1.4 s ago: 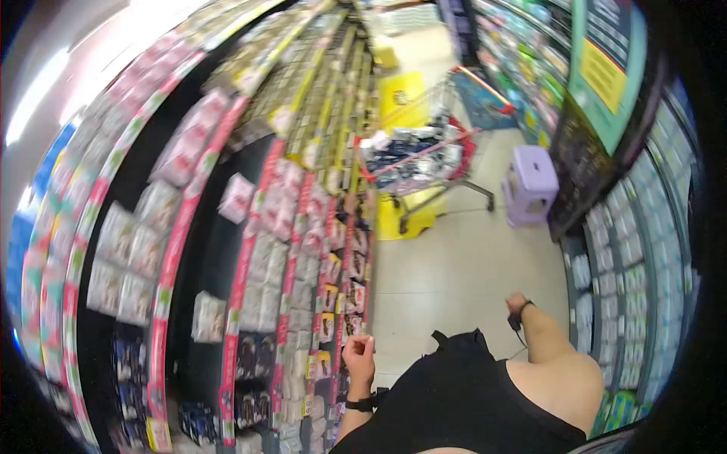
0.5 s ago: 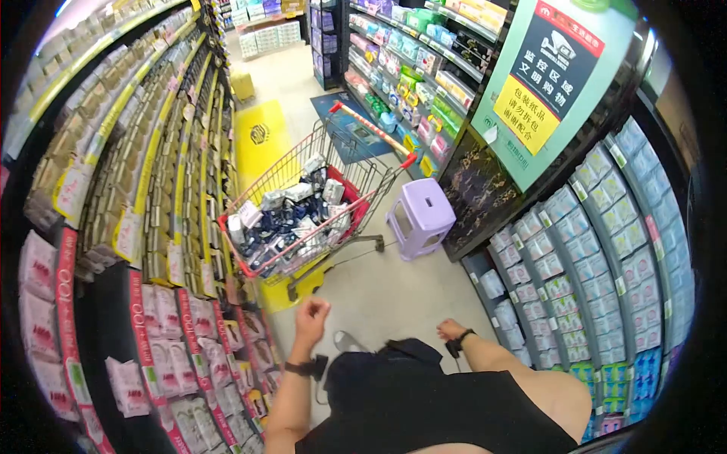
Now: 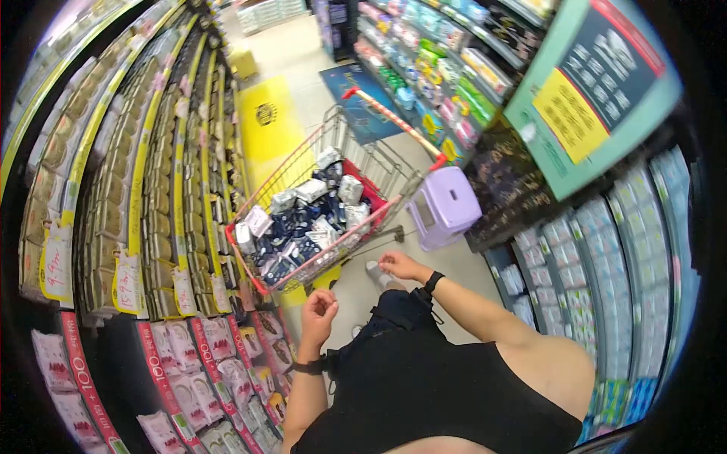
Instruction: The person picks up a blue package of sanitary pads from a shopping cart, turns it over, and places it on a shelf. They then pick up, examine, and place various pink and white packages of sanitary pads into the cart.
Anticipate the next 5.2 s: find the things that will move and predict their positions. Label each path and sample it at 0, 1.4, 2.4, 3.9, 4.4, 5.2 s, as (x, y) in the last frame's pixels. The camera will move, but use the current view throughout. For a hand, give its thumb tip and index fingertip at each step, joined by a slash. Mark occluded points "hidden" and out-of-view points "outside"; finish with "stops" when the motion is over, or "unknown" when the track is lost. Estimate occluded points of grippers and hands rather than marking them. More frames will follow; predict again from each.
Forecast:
dark blue sanitary pad package: hidden (323, 186) outside outside hidden hidden
left hand: (337, 304)/(329, 304) (326, 284)/(323, 284) outside outside outside outside
right hand: (379, 265)/(379, 265) (320, 181)/(324, 177) outside outside unknown

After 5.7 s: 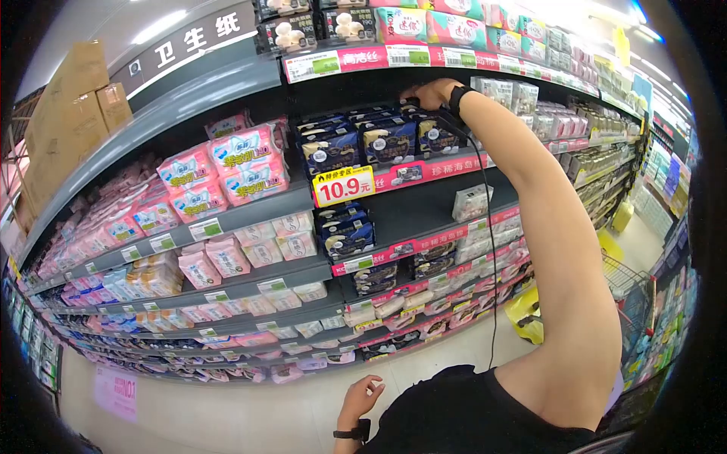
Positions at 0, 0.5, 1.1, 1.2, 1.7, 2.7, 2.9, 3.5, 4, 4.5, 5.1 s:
pink sanitary pad package: hidden hidden hidden hidden (587, 259) (587, 259) (587, 259) (593, 264) (613, 261) (605, 272) (572, 252)
left hand: (384, 386)/(380, 380) (389, 394)/(384, 390) (445, 369)/(436, 368) (477, 367)/(468, 366) (559, 353)/(552, 352) (604, 288)/(604, 284) (596, 268)/(596, 262) (596, 262)/(589, 259) (611, 242)/(614, 252) (610, 264)/(602, 265) (576, 246)/(568, 243)
right hand: (429, 104)/(399, 97) (407, 92)/(403, 97) (485, 293)/(483, 295) (508, 341)/(507, 343) (567, 368)/(564, 372) (566, 399)/(563, 403) (608, 328)/(606, 331) (600, 357)/(597, 360) (627, 258)/(622, 248) (614, 267)/(606, 262) (584, 249)/(576, 241)

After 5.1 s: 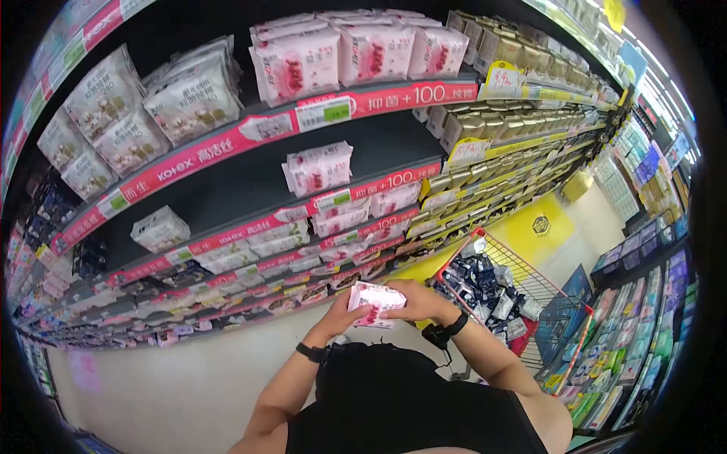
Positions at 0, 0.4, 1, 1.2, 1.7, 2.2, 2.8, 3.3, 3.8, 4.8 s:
pink sanitary pad package: (376, 304) (419, 89) (294, 4) stops
white cotton-print sanitary pad package: (503, 306) (503, 306) (503, 306) (503, 306) (503, 306) (503, 306) (503, 306) (504, 306) (510, 299) (370, 417)
left hand: (371, 307)/(370, 287) (332, 299)/(340, 299) (308, 299)/(310, 293) (303, 301)/(304, 294) (309, 303)/(308, 297) (346, 300)/(345, 295) (482, 297)/(481, 292) (494, 305)/(491, 301) (499, 319)/(494, 312) (363, 430)/(347, 416)
right hand: (386, 318)/(383, 292) (430, 126)/(462, 67) (309, 4)/outside (308, 5)/outside (314, 14)/outside (468, 164)/(473, 160) (515, 321)/(516, 324) (499, 314)/(507, 315) (514, 300)/(509, 302) (379, 388)/(368, 402)

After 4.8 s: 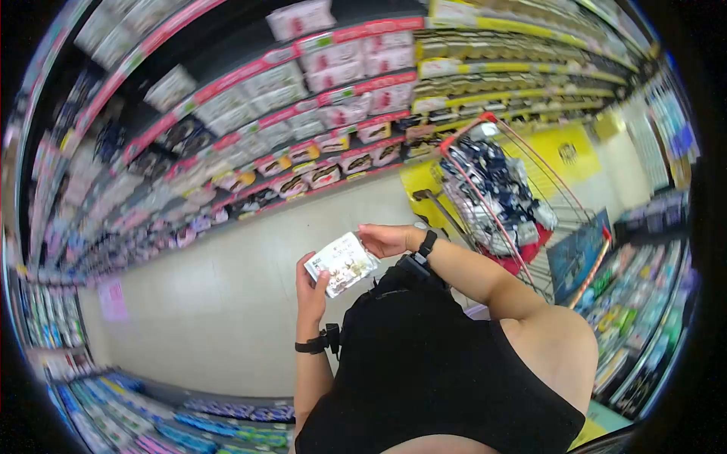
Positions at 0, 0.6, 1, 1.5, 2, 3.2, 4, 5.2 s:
white cotton-print sanitary pad package: (341, 263) (241, 270) (176, 242) (161, 225) (147, 215) (161, 30) outside outside
left hand: (327, 271)/(314, 254) (231, 281)/(221, 278) (176, 256)/(168, 256) (150, 237)/(149, 235) (137, 218)/(134, 208) (173, 192)/(173, 185) (216, 165)/(218, 157) (213, 173)/(211, 160)
right hand: (353, 227)/(342, 247) (255, 256)/(253, 256) (190, 233)/(180, 228) (165, 210)/(172, 213) (152, 210)/(160, 201) (148, 43)/(164, 6) outside outside

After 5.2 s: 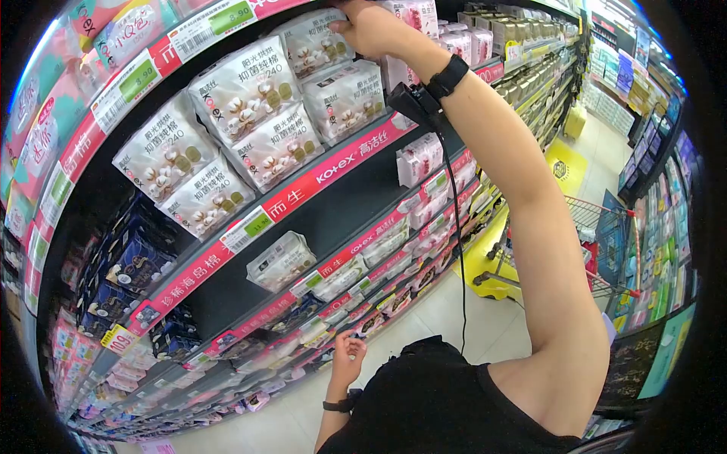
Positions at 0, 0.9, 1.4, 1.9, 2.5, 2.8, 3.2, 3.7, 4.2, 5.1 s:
white cotton-print sanitary pad package: hidden hidden hidden hidden hidden hidden hidden hidden (598, 255) (581, 262)
left hand: (366, 347)/(353, 333) (366, 344)/(358, 333) (368, 344)/(363, 336) (373, 347)/(369, 338) (377, 368)/(377, 361) (359, 378)/(355, 380) (412, 361)/(409, 364) (521, 310)/(518, 306) (576, 246)/(574, 245) (577, 266)/(573, 264)
right hand: (329, 28)/(331, 15) (322, 26)/(320, 15) (340, 30)/(324, 14) (354, 39)/(318, 10) (454, 309)/(459, 306) (499, 426)/(496, 427) (508, 395)/(507, 397) (556, 335)/(553, 336) (559, 376)/(557, 378) (594, 318)/(590, 321)

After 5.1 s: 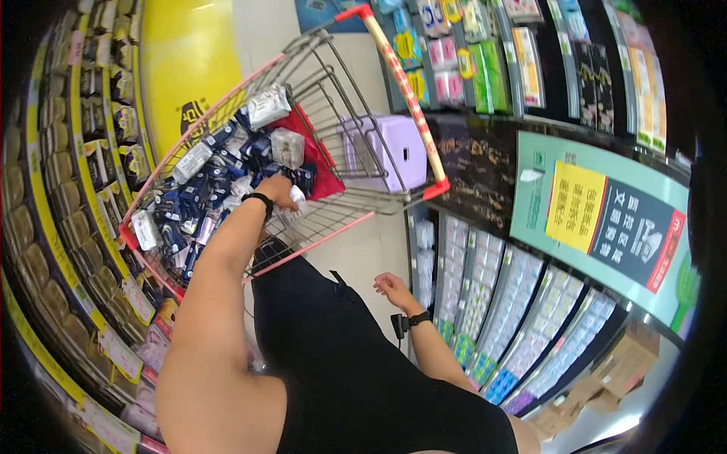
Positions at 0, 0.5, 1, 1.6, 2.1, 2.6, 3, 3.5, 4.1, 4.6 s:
white cotton-print sanitary pad package: (294, 200) (330, 268) (385, 363) (362, 402) (324, 442) outside outside hidden hidden outside
left hand: (294, 211)/(285, 193) (312, 251)/(303, 234) (372, 371)/(346, 347) (358, 392)/(333, 387) (321, 426)/(306, 427) (314, 447)/outside (312, 451)/outside outside outside outside
right hand: (379, 280)/(376, 279) (381, 243)/(371, 239) (384, 336)/(354, 315) (342, 373)/(328, 363) (315, 420)/(307, 414) outside outside unknown

